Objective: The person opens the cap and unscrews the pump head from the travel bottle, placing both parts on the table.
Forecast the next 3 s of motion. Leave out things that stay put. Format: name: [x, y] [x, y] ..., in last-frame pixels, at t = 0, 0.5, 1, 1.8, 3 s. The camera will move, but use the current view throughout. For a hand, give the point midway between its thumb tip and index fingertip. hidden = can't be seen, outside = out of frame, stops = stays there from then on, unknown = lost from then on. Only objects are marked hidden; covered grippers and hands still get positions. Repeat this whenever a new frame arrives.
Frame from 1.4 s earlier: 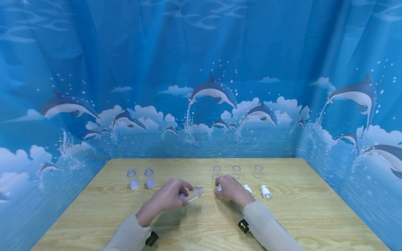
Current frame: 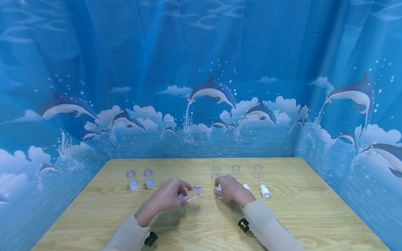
clear travel bottle: [191, 194] [191, 194] [191, 194] [180, 177] hidden
left hand: [189, 198] [189, 198] [188, 198] [180, 180] unknown

